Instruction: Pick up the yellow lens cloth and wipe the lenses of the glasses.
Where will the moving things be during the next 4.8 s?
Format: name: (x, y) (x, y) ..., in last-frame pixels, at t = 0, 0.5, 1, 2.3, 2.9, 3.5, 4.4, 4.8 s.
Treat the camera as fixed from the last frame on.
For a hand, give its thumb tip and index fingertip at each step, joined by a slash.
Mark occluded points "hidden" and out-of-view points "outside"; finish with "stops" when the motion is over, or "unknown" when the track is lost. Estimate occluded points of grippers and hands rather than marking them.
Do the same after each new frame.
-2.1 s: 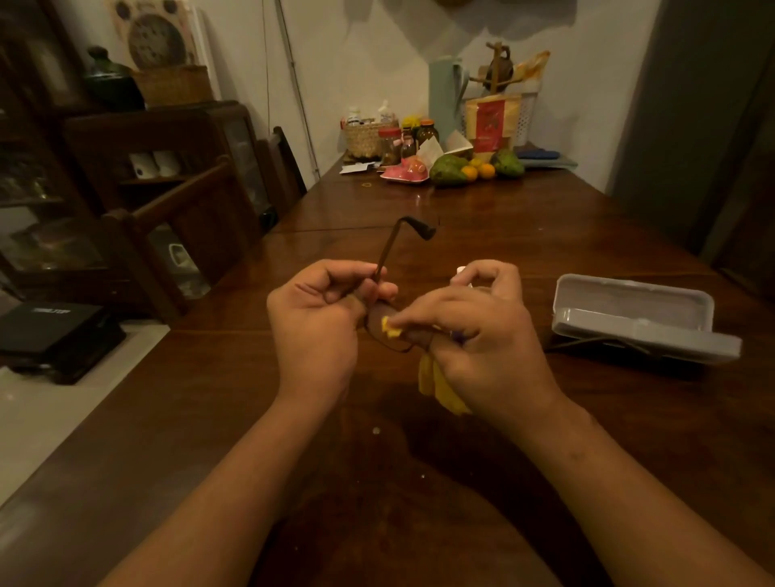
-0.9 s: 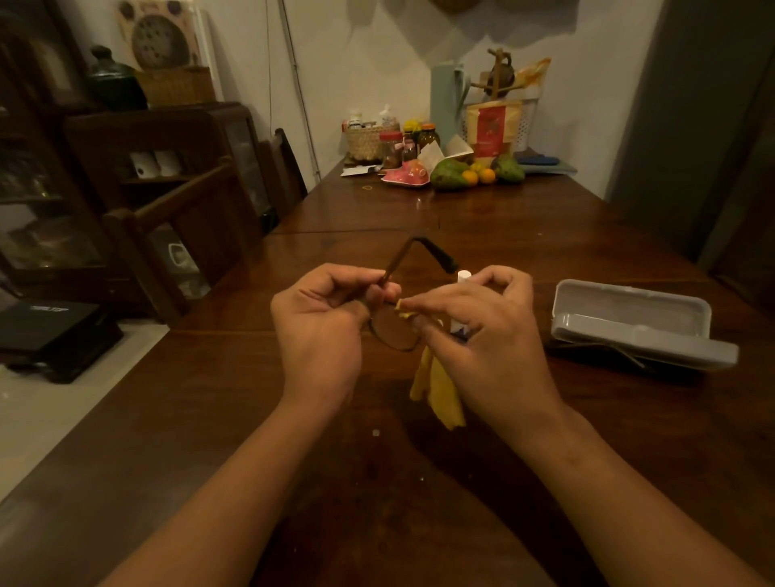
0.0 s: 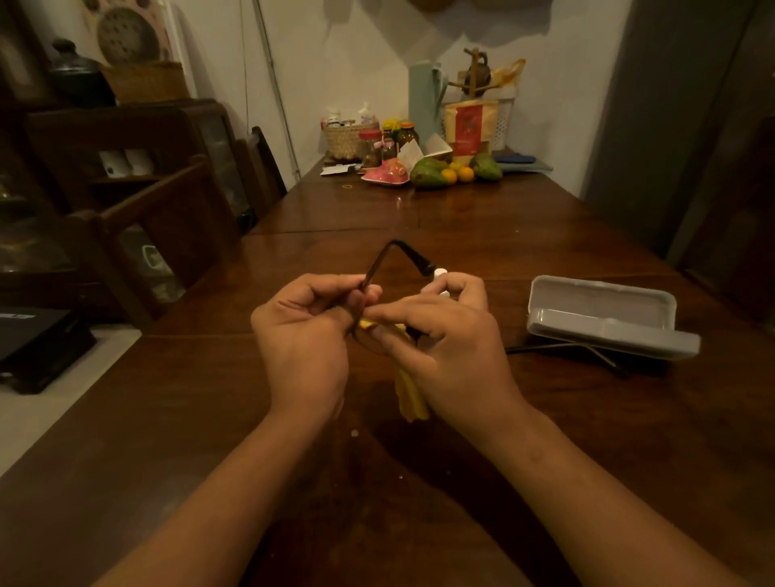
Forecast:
dark-framed eyeglasses: (378, 332) (383, 330) (366, 315) (383, 331) (375, 318) (384, 328) (356, 303) (322, 312)
yellow lens cloth: (408, 387) (368, 326) (359, 337) (417, 383) (407, 362) (413, 378) (394, 407) (391, 418)
left hand: (353, 302)/(360, 276) (352, 302)/(361, 275) (340, 301)/(349, 272) (352, 301)/(358, 279) (332, 295)/(341, 268) (345, 302)/(352, 277) (292, 285)/(298, 257) (268, 303)/(289, 282)
right hand: (373, 331)/(367, 305) (374, 326)/(366, 305) (370, 337)/(354, 320) (394, 325)/(384, 303) (405, 315)/(393, 307) (395, 325)/(390, 308) (368, 365)/(350, 348) (373, 372)/(352, 358)

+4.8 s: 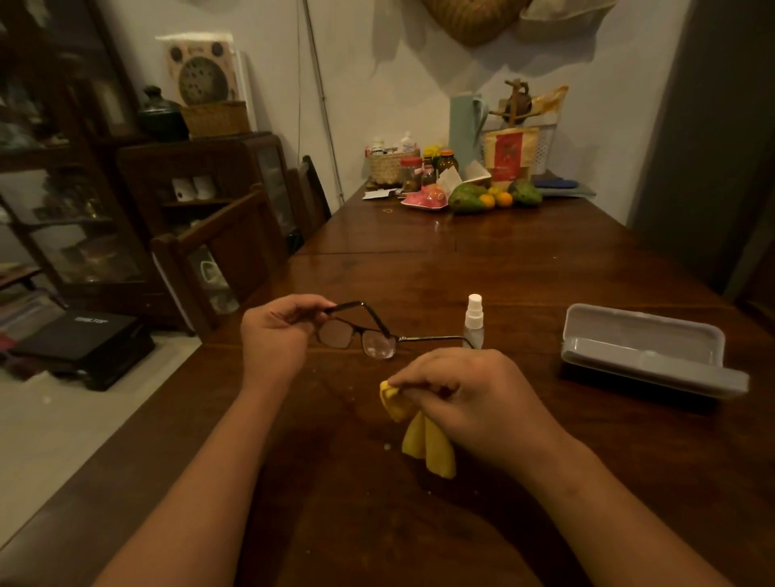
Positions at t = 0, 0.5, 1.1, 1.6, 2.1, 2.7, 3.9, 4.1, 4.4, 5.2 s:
dark-framed eyeglasses: (361, 330) (358, 347) (367, 355) (360, 349) (375, 329) (397, 339) (368, 390) (397, 333) (402, 343) (407, 345)
yellow lens cloth: (421, 433) (423, 439) (425, 435) (415, 437) (377, 393) (417, 352) (410, 393) (431, 385) (431, 369) (437, 369)
left hand: (314, 320)/(333, 302) (307, 369)/(334, 370) (366, 346)/(361, 345) (355, 348)/(358, 344) (372, 331)/(370, 322) (403, 334)/(401, 326) (401, 346)/(409, 341) (400, 336)/(399, 327) (407, 340)/(405, 327) (409, 336)/(408, 330)
right hand: (406, 389)/(387, 374) (407, 396)/(388, 383) (408, 391)/(394, 379) (396, 431)/(386, 386) (391, 373)/(382, 353) (429, 338)/(428, 320) (412, 343)/(401, 318) (428, 349)/(412, 330) (448, 323)/(436, 304) (438, 335)/(432, 311)

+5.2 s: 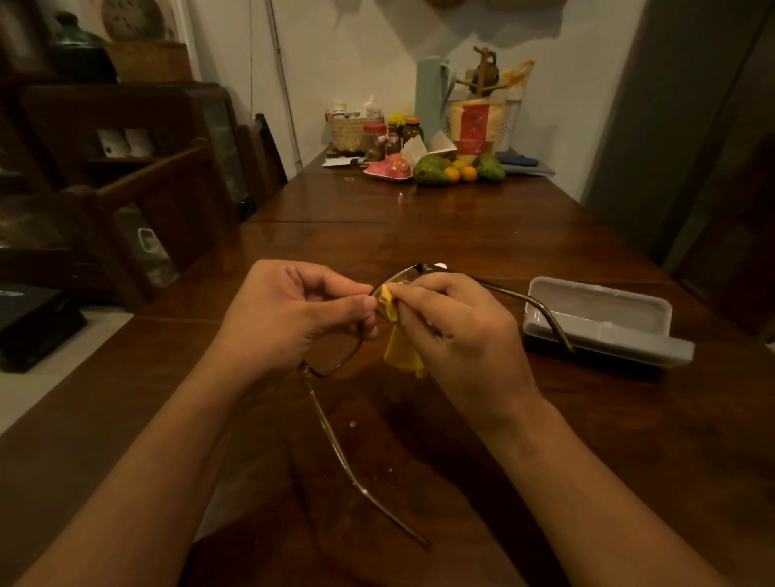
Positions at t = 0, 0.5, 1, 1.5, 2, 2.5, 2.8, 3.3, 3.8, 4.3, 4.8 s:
yellow lens cloth: (401, 341) (401, 350) (409, 339) (401, 356) (410, 362) (412, 362) (408, 357) (409, 370) (415, 352) (420, 340) (399, 359)
right hand: (403, 304)/(397, 279) (411, 306)/(403, 283) (417, 297)/(411, 278) (404, 311)/(395, 290) (406, 320)/(389, 303) (407, 321)/(390, 306) (402, 326)/(386, 307) (403, 328)/(384, 312) (416, 317)/(400, 298) (429, 312)/(416, 286) (403, 310)/(393, 291)

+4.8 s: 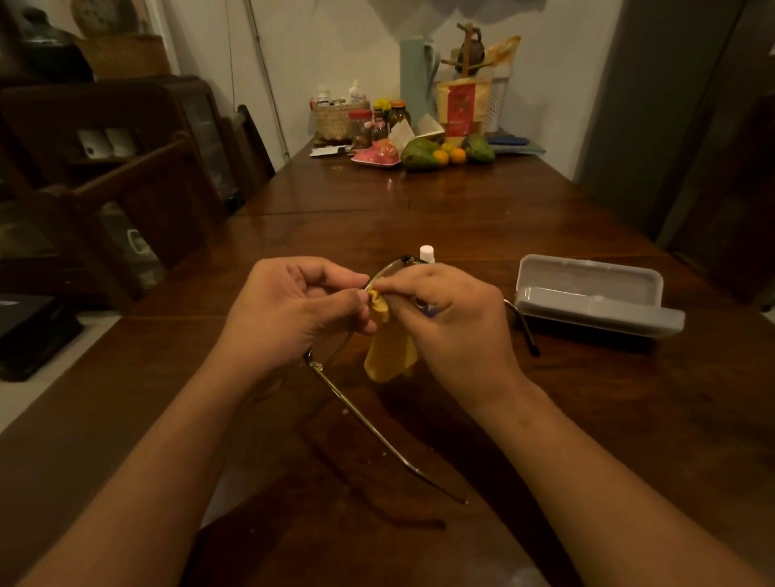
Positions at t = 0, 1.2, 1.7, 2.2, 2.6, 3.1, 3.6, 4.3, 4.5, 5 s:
yellow lens cloth: (387, 344) (398, 352) (397, 326) (394, 334) (413, 314) (396, 344) (391, 334) (403, 342) (400, 303) (411, 305)
right hand: (389, 294)/(377, 275) (385, 305)/(396, 292) (398, 292)/(408, 278) (392, 302)/(394, 285) (413, 289)/(414, 278) (391, 309)/(388, 296) (389, 300)/(389, 288) (401, 302)/(395, 291) (405, 290)/(402, 280) (407, 287)/(409, 273)

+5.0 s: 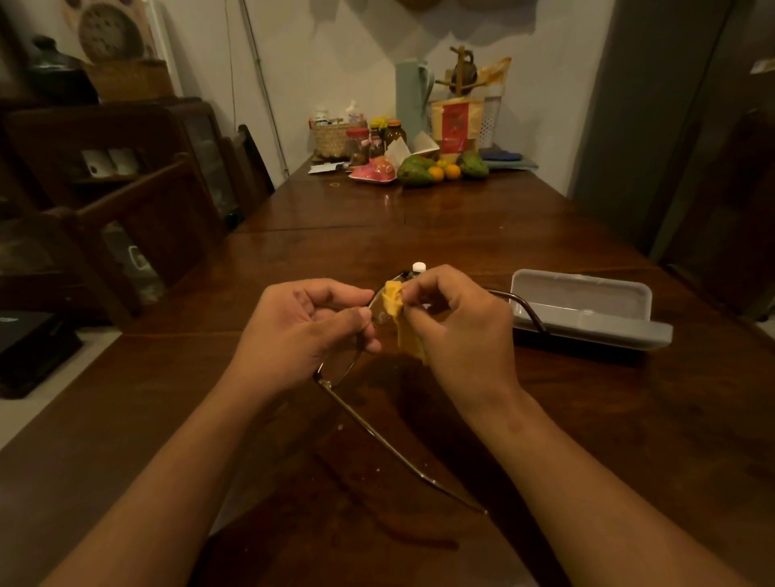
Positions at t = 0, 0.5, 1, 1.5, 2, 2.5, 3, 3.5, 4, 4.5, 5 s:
yellow lens cloth: (403, 322) (404, 330) (396, 335) (396, 353) (397, 354) (386, 360) (388, 350) (398, 339) (405, 336) (405, 340) (401, 344)
right hand: (399, 304)/(401, 291) (403, 296)/(395, 276) (395, 299)/(389, 277) (397, 301)/(393, 280) (394, 305)/(387, 288) (384, 314)/(376, 293) (386, 312)/(376, 292) (400, 305)/(390, 283) stops

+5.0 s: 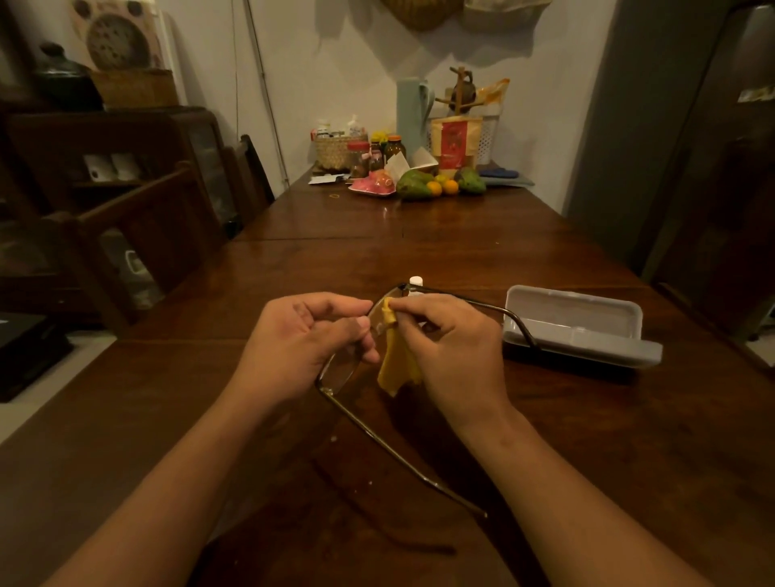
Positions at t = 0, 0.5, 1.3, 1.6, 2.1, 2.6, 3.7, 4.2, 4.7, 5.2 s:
dark-framed eyeglasses: (369, 327) (364, 327) (363, 323) (354, 320) (356, 322) (355, 323) (346, 336) (315, 365) (305, 373) (294, 364)
yellow lens cloth: (396, 357) (396, 355) (399, 355) (381, 364) (382, 368) (386, 369) (389, 373) (384, 372) (384, 372) (384, 360)
left hand: (361, 323)/(372, 308) (358, 322)/(369, 311) (354, 320)/(365, 307) (348, 317)/(359, 306) (351, 319)/(361, 307) (348, 319)/(360, 307) (338, 328)/(351, 318) (308, 352)/(319, 340) (284, 360)/(333, 365) (281, 370)/(296, 359)
right hand: (402, 316)/(392, 293) (394, 319)/(384, 298) (399, 316)/(390, 293) (378, 331)/(367, 309) (380, 329)/(369, 308) (383, 333)/(372, 309) (381, 342)/(369, 322) (378, 338)/(368, 321) (378, 339)/(368, 322) (384, 327)/(380, 307)

